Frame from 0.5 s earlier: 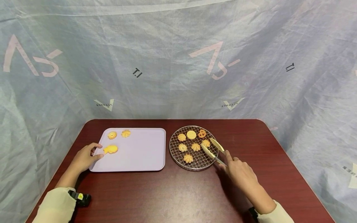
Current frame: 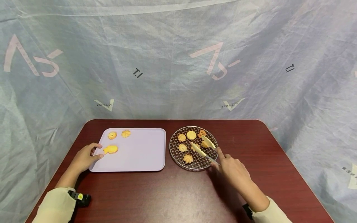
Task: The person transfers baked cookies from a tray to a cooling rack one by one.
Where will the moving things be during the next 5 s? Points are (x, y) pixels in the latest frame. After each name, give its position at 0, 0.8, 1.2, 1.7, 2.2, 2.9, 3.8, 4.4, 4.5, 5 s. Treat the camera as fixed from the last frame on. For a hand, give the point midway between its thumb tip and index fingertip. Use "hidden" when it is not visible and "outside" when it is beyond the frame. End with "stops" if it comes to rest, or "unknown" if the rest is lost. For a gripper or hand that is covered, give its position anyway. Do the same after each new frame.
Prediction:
metal tongs with pale yellow tips: (210, 154) (177, 149) (163, 148) (147, 146) (140, 142) (138, 140) (141, 142) (154, 147) (157, 148) (169, 151)
flower-shaped golden cookie: (127, 133) (127, 133) (127, 133) (127, 133) (127, 133) (127, 133) (130, 136) (141, 141) (143, 141) (155, 143)
right hand: (215, 155) (182, 151) (167, 149) (151, 147) (142, 141) (140, 140) (146, 143) (159, 149) (161, 150) (175, 154)

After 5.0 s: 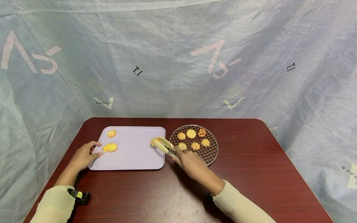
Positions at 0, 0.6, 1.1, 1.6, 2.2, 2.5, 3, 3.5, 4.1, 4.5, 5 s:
metal tongs with pale yellow tips: (169, 150) (191, 154) (211, 161) (215, 167) (215, 167) (207, 165) (187, 163) (168, 158) (154, 153) (142, 152) (130, 150)
flower-shaped golden cookie: (155, 142) (175, 143) (195, 149) (199, 155) stops
right hand: (174, 153) (197, 158) (216, 166) (221, 171) (221, 170) (214, 168) (192, 165) (173, 159) (157, 156) (145, 154) (133, 152)

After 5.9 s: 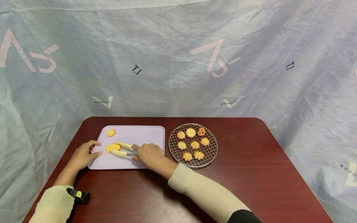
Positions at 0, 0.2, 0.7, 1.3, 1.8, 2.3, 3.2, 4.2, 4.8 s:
metal tongs with pale yellow tips: (129, 151) (133, 150) (145, 152) (165, 153) (185, 154) (209, 157) (225, 163) (217, 161) (188, 159)
yellow fish-shaped cookie: (114, 147) (117, 146) (128, 147) (147, 145) (167, 143) (191, 145) (208, 150) stops
right hand: (132, 153) (135, 152) (148, 154) (168, 156) (188, 156) (212, 160) (230, 166) (222, 164) (194, 162)

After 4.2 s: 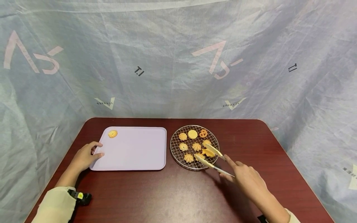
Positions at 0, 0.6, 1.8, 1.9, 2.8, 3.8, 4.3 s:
metal tongs with pale yellow tips: (219, 163) (190, 161) (142, 148) (139, 147) (124, 138) (131, 145) (141, 151)
round swirl cookie with a center hole: (113, 134) (113, 134) (113, 134) (113, 134) (113, 134) (121, 140) (129, 147)
right hand: (224, 166) (195, 163) (146, 150) (143, 148) (127, 142) (135, 147) (144, 153)

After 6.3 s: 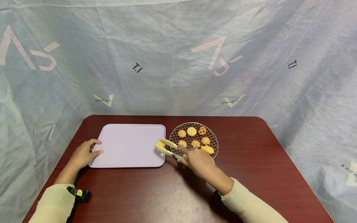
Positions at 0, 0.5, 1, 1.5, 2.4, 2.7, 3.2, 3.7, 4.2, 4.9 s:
metal tongs with pale yellow tips: (175, 151) (184, 149) (188, 146) (188, 145) (191, 143) (198, 141) (209, 137) (219, 137) (229, 138) (238, 141)
round swirl cookie with a center hole: (161, 144) (170, 142) (174, 139) stops
right hand: (178, 154) (187, 152) (191, 149) (191, 147) (194, 146) (201, 144) (214, 141) (224, 140) (233, 141) (240, 146)

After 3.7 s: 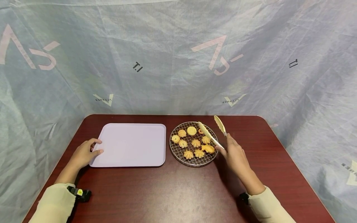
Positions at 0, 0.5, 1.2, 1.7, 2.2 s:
metal tongs with pale yellow tips: (220, 137) (230, 138) (238, 141) (240, 142) (241, 142)
right hand: (224, 140) (233, 140) (240, 146) (241, 147) (244, 146)

